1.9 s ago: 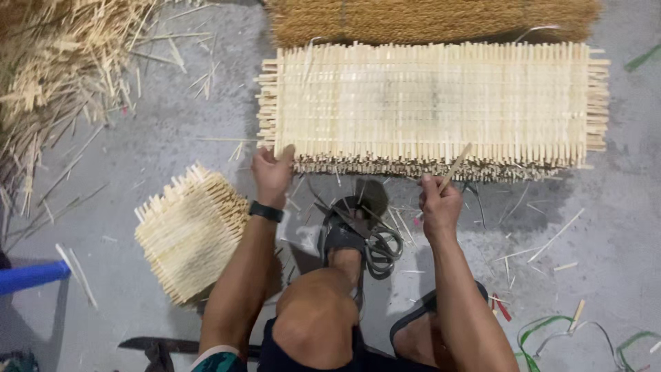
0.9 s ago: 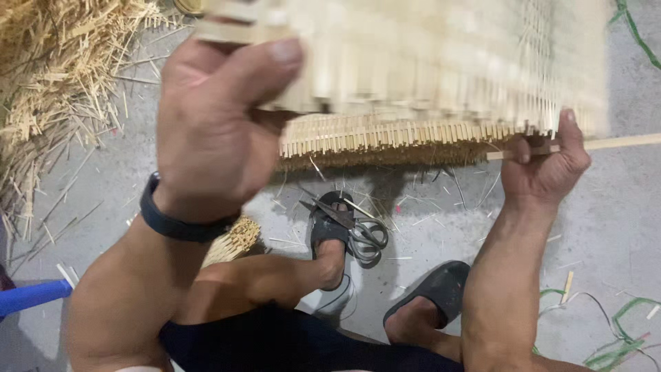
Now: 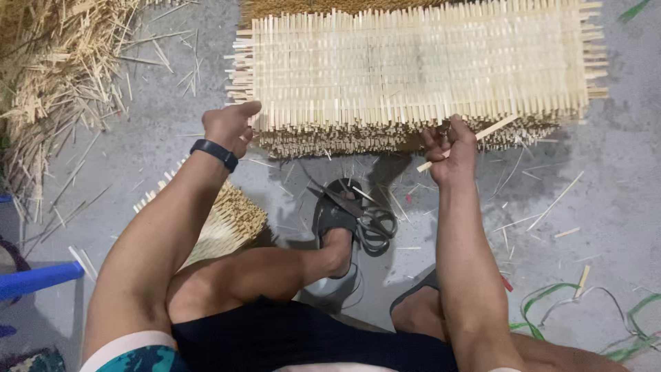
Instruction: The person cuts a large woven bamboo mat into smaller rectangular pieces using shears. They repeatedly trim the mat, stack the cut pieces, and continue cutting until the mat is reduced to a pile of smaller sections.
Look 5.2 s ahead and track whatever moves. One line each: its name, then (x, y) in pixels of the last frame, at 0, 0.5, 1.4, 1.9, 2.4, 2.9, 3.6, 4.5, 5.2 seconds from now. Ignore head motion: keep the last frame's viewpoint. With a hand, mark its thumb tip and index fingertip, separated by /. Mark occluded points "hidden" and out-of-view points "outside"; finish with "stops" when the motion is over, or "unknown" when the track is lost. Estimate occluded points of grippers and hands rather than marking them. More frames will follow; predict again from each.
long woven bamboo mat: (415, 66) (440, 23) (407, 82) (417, 89) (390, 97) (389, 80) (399, 91) (377, 81) (388, 87)
thin bamboo measuring strip: (470, 142) (543, 59) (524, 86) (432, 143) (420, 151) (500, 127) (472, 151) (428, 157) (444, 157)
left hand: (253, 108)/(253, 105) (210, 17)/(218, 23) (254, 141)/(253, 138) (276, 137)/(270, 139) (273, 95)/(278, 92) (285, 135)/(277, 126) (298, 144)/(271, 145) (302, 121)/(299, 122) (300, 142)/(300, 148)
right hand: (455, 116)/(445, 124) (507, 31)/(496, 57) (477, 109)/(473, 115) (409, 161)/(410, 179) (396, 154)/(382, 178) (446, 117)/(453, 128) (447, 132)/(450, 136) (439, 120)/(413, 149) (423, 141)/(418, 153)

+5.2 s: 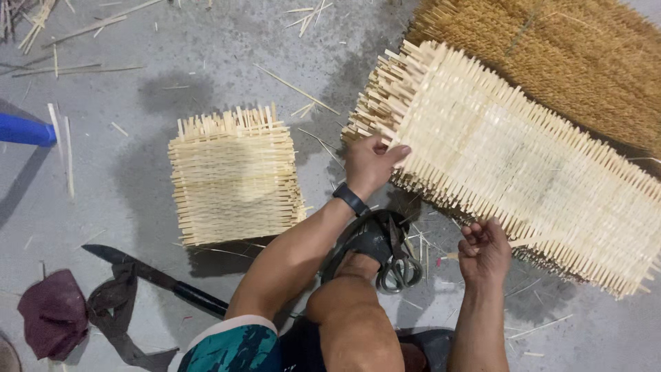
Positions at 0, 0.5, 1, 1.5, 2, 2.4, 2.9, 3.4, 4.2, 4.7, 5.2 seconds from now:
long woven bamboo mat: (527, 168) (541, 171) (542, 161) (524, 167) (531, 169) (535, 169) (524, 168) (523, 173) (520, 169) (505, 166) (510, 167)
thin bamboo measuring strip: (506, 246) (506, 237) (531, 232) (505, 229) (505, 229) (501, 228) (502, 226) (500, 227) (417, 146) (402, 141) (395, 143)
large metal shears: (397, 253) (397, 253) (397, 253) (397, 253) (397, 253) (397, 253) (397, 253) (397, 253) (397, 253) (397, 253) (381, 246)
left hand: (406, 149)/(398, 151) (422, 147)/(415, 148) (398, 149)/(382, 144) (396, 153)/(376, 138) (407, 155)/(383, 138) (407, 154)/(395, 139) (395, 150)/(382, 143) (397, 151)/(371, 135) (398, 145)/(395, 135) (400, 139)/(396, 134) (393, 138)/(385, 135)
right hand: (495, 218)/(484, 225) (500, 213)/(475, 223) (491, 197)/(487, 206) (476, 199)/(474, 209) (481, 200)/(479, 209) (479, 200)/(475, 209) (478, 198)/(474, 207) (484, 203)/(472, 214) (452, 175)/(452, 169) (415, 148)/(419, 140) (376, 265)/(396, 242)

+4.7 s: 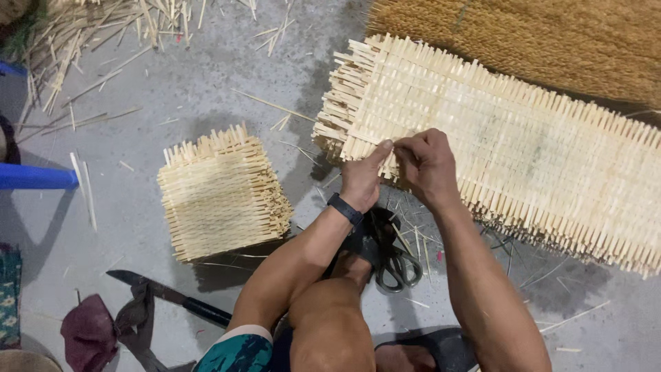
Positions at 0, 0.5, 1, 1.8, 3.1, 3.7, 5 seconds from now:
long woven bamboo mat: (504, 153) (518, 152) (513, 159) (517, 163) (511, 165) stops
thin bamboo measuring strip: (387, 147) (395, 151) (410, 159) (411, 161) (428, 164) stops
large metal shears: (390, 254) (397, 253) (422, 283) (441, 231) (454, 203) (446, 200) (488, 244)
left hand: (388, 145)/(387, 141) (385, 145)/(381, 144) (388, 144)/(383, 137) (386, 146)/(379, 139) (409, 167)/(408, 165) stops
right hand: (398, 151)/(399, 143) (397, 274)/(414, 249) (404, 292)/(414, 284) (414, 233)/(406, 249) (427, 207)/(418, 224) (423, 209)/(410, 213) (467, 254)/(448, 264)

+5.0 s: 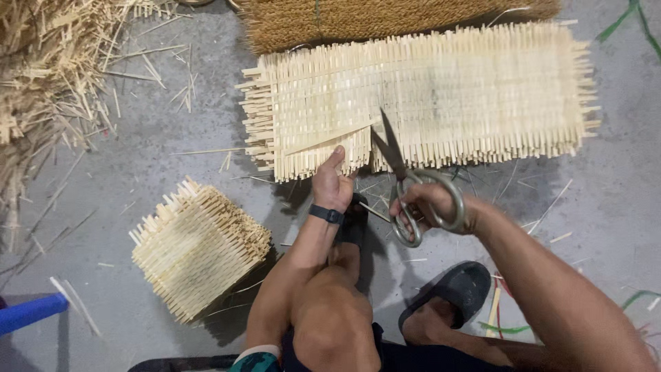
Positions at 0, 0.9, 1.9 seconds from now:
large metal shears: (405, 178) (382, 145) (381, 136)
right hand: (402, 195)/(395, 212) (375, 159)/(375, 178) (374, 156)/(371, 163)

